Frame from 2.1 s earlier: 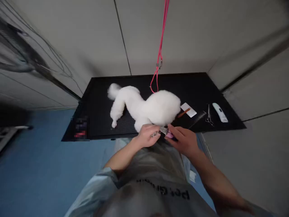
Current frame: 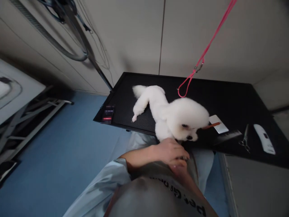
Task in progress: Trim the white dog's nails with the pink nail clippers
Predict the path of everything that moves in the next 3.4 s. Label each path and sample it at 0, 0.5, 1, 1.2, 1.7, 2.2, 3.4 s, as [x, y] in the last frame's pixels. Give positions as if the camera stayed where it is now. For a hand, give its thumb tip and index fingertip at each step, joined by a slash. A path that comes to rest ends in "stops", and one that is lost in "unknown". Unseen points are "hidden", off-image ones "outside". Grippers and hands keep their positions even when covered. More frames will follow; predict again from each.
pink nail clippers: hidden hidden [177, 148] [214, 153] [201, 129] [195, 123] [203, 126]
white fluffy dog: [169, 113] [171, 117] [175, 113] [173, 111] [174, 109] [174, 106] [176, 103]
left hand: [188, 165]/[186, 158] [177, 166]/[180, 155] [184, 137]/[186, 133] [189, 144]/[194, 138] [187, 139]/[186, 135] [186, 136]/[186, 130] [188, 136]/[194, 131]

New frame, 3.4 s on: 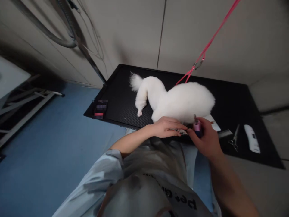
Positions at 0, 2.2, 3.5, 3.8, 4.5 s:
pink nail clippers: [197, 126] hidden [171, 139] [175, 136] [167, 141]
white fluffy dog: [171, 101] [177, 103] [173, 105] [174, 104] [175, 101]
left hand: [181, 136]/[187, 131] [172, 152]/[174, 137] [165, 135]/[166, 136] [163, 132]/[161, 145] [163, 129]/[162, 145]

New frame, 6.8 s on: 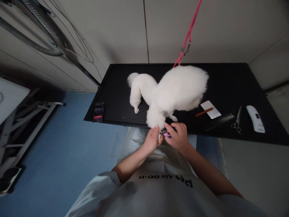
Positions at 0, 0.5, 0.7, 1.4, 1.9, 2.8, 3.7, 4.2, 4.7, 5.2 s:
pink nail clippers: [166, 133] [165, 132] [165, 132] [165, 135] [165, 134] [163, 132] [171, 120] [180, 123] [199, 130] [177, 122]
white fluffy dog: [163, 93] [164, 93] [163, 93] [160, 93] [158, 92] [157, 93] [155, 98] [151, 100] [148, 98] [145, 96]
left hand: [157, 125]/[160, 142] [158, 123]/[159, 142] [158, 124]/[159, 142] [157, 126]/[159, 144] [157, 126]/[158, 144] [156, 124]/[157, 141] [156, 129]/[154, 137] [145, 125]/[145, 120] [178, 123]/[178, 117] [168, 115]/[168, 115]
right hand: [167, 131]/[164, 125] [168, 129]/[164, 126] [167, 129]/[163, 126] [166, 133]/[162, 127] [167, 131]/[164, 128] [164, 130]/[160, 124] [166, 112]/[168, 112] [173, 121]/[173, 115] [188, 129]/[187, 118] [175, 121]/[174, 111]

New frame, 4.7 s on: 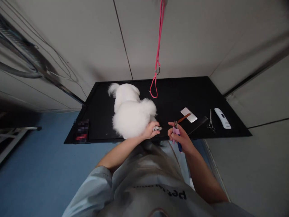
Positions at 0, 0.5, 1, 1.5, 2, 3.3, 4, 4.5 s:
pink nail clippers: [177, 134] [158, 129] [154, 131] [159, 128] [160, 130] [159, 133] stops
white fluffy dog: [131, 112] [127, 111] [125, 110] stops
left hand: [161, 131]/[160, 125] [149, 125]/[150, 125] [146, 127]/[147, 127] [151, 127]/[154, 125] [152, 128]/[157, 127] [154, 130]/[159, 120] [155, 131]/[160, 122] [155, 133]/[159, 128]
right hand: [168, 135]/[167, 125] [157, 129]/[154, 121] [152, 132]/[148, 122] [157, 128]/[153, 118] [159, 130]/[154, 120] [159, 134]/[156, 123] stops

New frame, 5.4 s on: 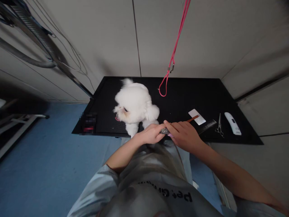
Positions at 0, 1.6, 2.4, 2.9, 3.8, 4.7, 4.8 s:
pink nail clippers: [168, 133] hidden [171, 141] [173, 140] [167, 135] stops
left hand: [164, 133]/[167, 131] [161, 128]/[165, 126] [162, 133]/[167, 128] [164, 135]/[166, 131] [163, 135]/[159, 135] stops

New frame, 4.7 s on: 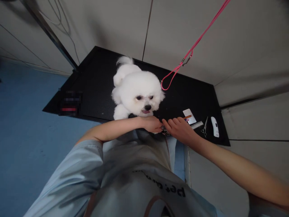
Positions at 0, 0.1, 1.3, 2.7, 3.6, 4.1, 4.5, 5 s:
pink nail clippers: [166, 131] [166, 131] [165, 131] [168, 126] [169, 124] [172, 126] [160, 129] [158, 129]
white fluffy dog: [135, 91] [134, 91] [135, 92] [137, 83] [145, 89] [146, 83] [157, 86] [159, 92]
left hand: [161, 130]/[157, 130] [161, 130]/[157, 130] [161, 131]/[156, 131] [169, 100]/[172, 96] [120, 82]/[120, 85] [134, 106]/[130, 104] [148, 115]/[149, 114] [149, 123]/[149, 123]
right hand: [169, 126]/[163, 121] [170, 126]/[163, 121] [170, 127]/[165, 121] [168, 126]/[169, 120] [167, 124]/[169, 120] [167, 125]/[171, 121] [156, 129]/[158, 123] [156, 128]/[157, 121]

